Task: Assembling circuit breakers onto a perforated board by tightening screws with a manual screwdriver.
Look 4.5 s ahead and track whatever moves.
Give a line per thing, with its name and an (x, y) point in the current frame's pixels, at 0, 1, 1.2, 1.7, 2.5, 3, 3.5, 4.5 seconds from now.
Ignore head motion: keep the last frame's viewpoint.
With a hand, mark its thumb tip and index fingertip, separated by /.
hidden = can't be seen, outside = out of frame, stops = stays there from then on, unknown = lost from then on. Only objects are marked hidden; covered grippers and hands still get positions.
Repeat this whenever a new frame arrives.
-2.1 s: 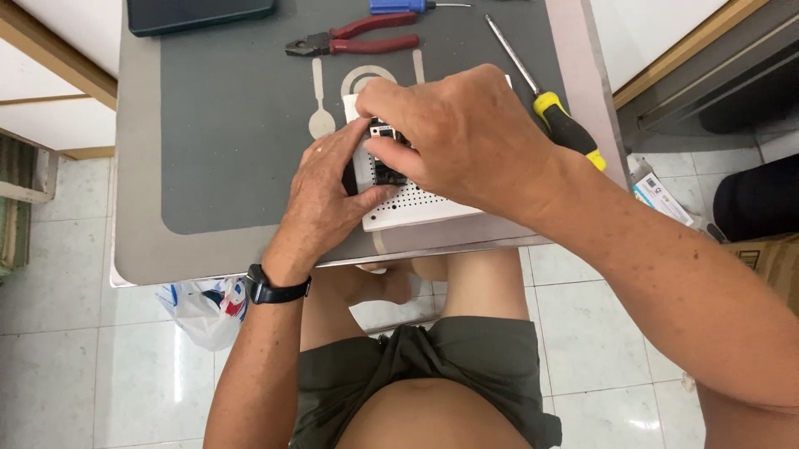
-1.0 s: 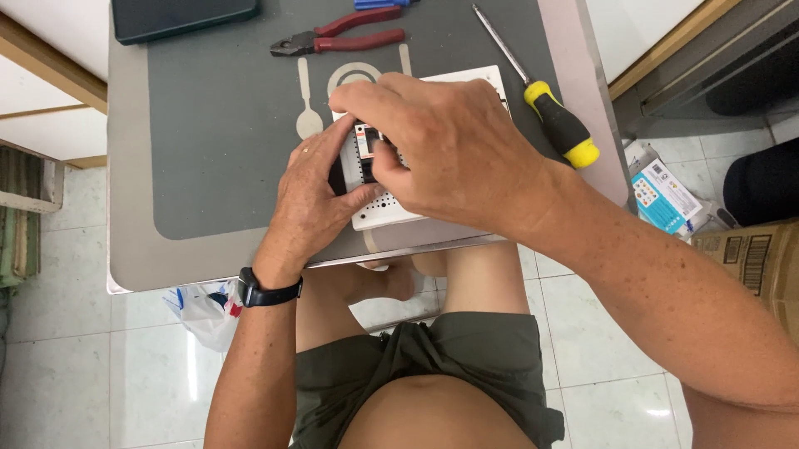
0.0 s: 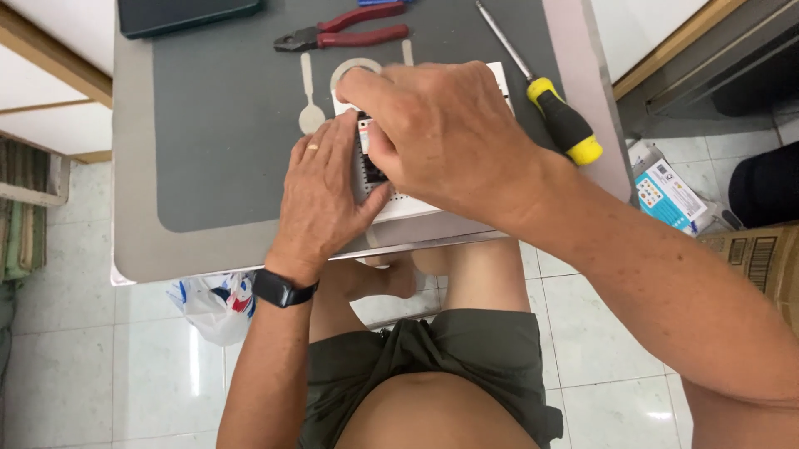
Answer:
left hand: (388, 178)/(352, 112) (379, 201)/(353, 128) (379, 190)/(332, 126) (377, 193)/(344, 156) (375, 189)/(352, 153) (373, 189)/(350, 154) (376, 188)/(350, 152) (396, 167)/(374, 119)
right hand: (398, 118)/(372, 109) (368, 108)/(368, 108) (364, 123)/(337, 101) (383, 117)/(345, 98) (388, 116)/(329, 90) (377, 109)/(350, 97) (357, 118)/(346, 85) (392, 115)/(334, 95)

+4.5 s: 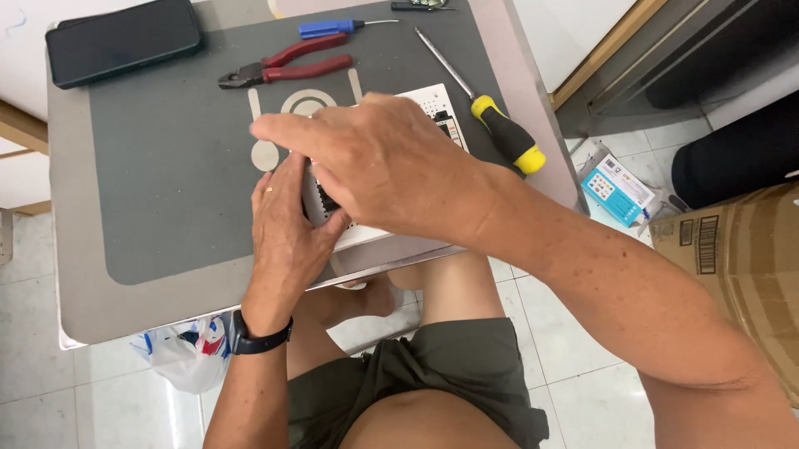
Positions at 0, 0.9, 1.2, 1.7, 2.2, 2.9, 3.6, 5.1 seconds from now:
black screwdriver with blue cap: hidden hidden (323, 160) (343, 148) hidden hidden hidden hidden
left hand: (351, 197)/(324, 151) (342, 204)/(318, 150) (350, 207)/(300, 147) (347, 209)/(302, 146) (349, 205)/(303, 145) (342, 208)/(304, 145) (339, 212)/(302, 145) (348, 207)/(301, 145)
right hand: (337, 151)/(275, 138) (327, 169)/(276, 159) (308, 169)/(247, 114) (317, 130)/(318, 137) (335, 143)/(291, 126) (334, 153)/(278, 124) (320, 157)/(253, 119) (316, 149)/(374, 150)

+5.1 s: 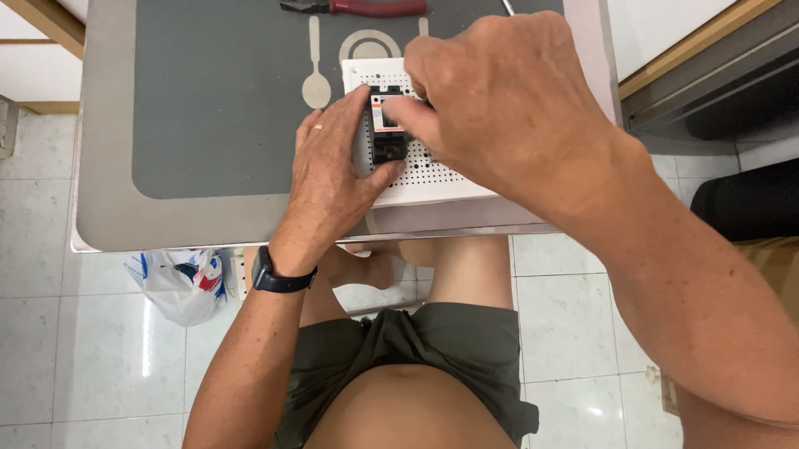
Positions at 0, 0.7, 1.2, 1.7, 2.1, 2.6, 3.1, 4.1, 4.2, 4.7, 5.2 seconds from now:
left hand: (397, 165)/(365, 87) (404, 170)/(371, 85) (401, 170)/(375, 87) (401, 169)/(374, 89) (400, 170)/(374, 88) (401, 167)/(357, 77) (407, 173)/(362, 73) (410, 181)/(364, 80) stops
right hand: (391, 92)/(459, 103) (391, 82)/(384, 63) (368, 85)/(429, 91) (390, 88)/(423, 94) (404, 89)/(396, 70) (438, 109)/(367, 56) (421, 127)/(364, 104) (423, 109)/(361, 75) (414, 116)/(369, 103) (390, 102)/(373, 65) (425, 118)/(383, 111)

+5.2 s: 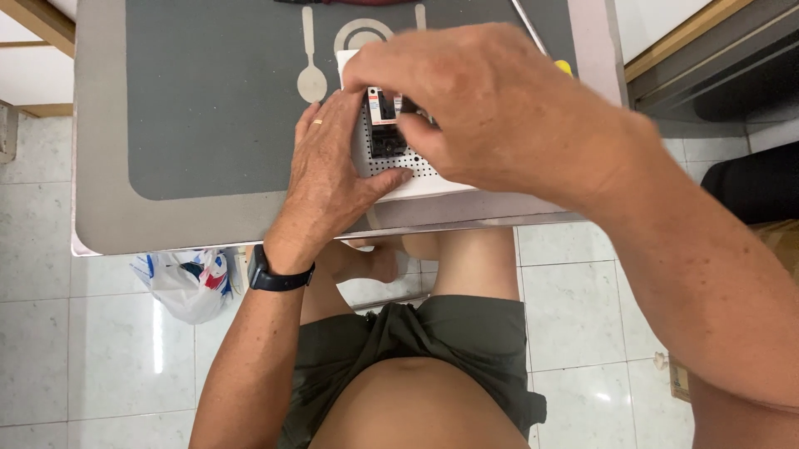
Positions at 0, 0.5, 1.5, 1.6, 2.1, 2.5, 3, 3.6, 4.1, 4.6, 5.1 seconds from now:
black screwdriver with blue cap: (409, 106) (413, 98) (421, 86) (423, 89) (411, 99) (413, 96) (406, 102) (410, 90) stops
left hand: (408, 176)/(373, 81) (409, 179)/(362, 72) (407, 179)/(365, 76) (405, 176)/(361, 78) (406, 176)/(362, 77) (406, 176)/(363, 76) (403, 175)/(361, 80) (406, 176)/(361, 79) (405, 175)/(362, 80) (403, 176)/(361, 78) (371, 141)/(363, 83)
right hand: (419, 110)/(375, 104) (405, 95)/(367, 77) (361, 79)/(416, 63) (410, 73)/(423, 83) (410, 92)/(367, 60) (370, 86)/(393, 70) (409, 107)/(359, 62) (400, 95)/(354, 37) (412, 92)/(336, 37) (376, 79)/(367, 51) (388, 78)/(359, 38)

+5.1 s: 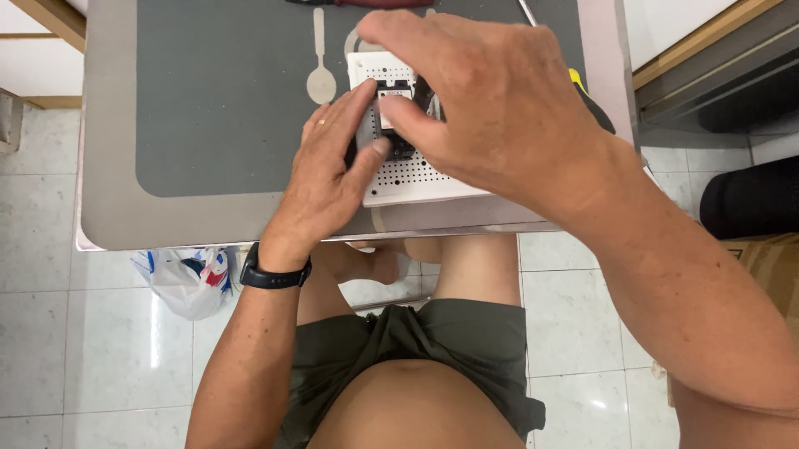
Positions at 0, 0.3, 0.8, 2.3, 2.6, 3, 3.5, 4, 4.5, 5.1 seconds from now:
left hand: (379, 143)/(373, 85) (368, 136)/(370, 86) (365, 142)/(369, 85) (404, 165)/(371, 82) stops
right hand: (400, 82)/(373, 41) (430, 94)/(366, 53) (381, 88)/(386, 49) (417, 77)/(384, 59) (423, 82)/(384, 52) (431, 90)/(371, 55) (425, 96)/(366, 71) (396, 110)/(449, 86) (420, 104)/(386, 98) (383, 87)/(398, 58)

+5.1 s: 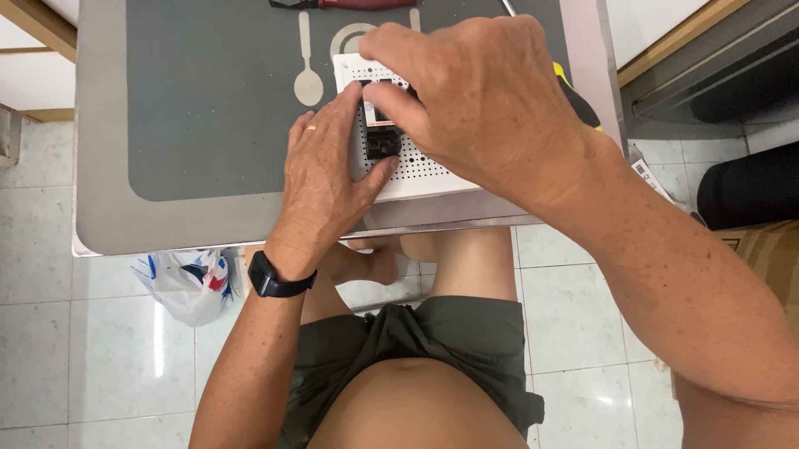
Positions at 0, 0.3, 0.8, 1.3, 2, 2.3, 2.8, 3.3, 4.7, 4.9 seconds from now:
black screwdriver with blue cap: (412, 92) (413, 99) (409, 99) (404, 104) (409, 100) (409, 101) (411, 98) (408, 102) (424, 88) (449, 81)
right hand: (366, 84)/(378, 55) (375, 85)/(373, 49) (402, 81)/(361, 53) (390, 99)/(339, 41) (380, 93)/(354, 26) (406, 95)/(342, 18) (415, 89)/(364, 46) (386, 98)/(342, 14) (432, 86)/(427, 78) (450, 83)/(446, 82)

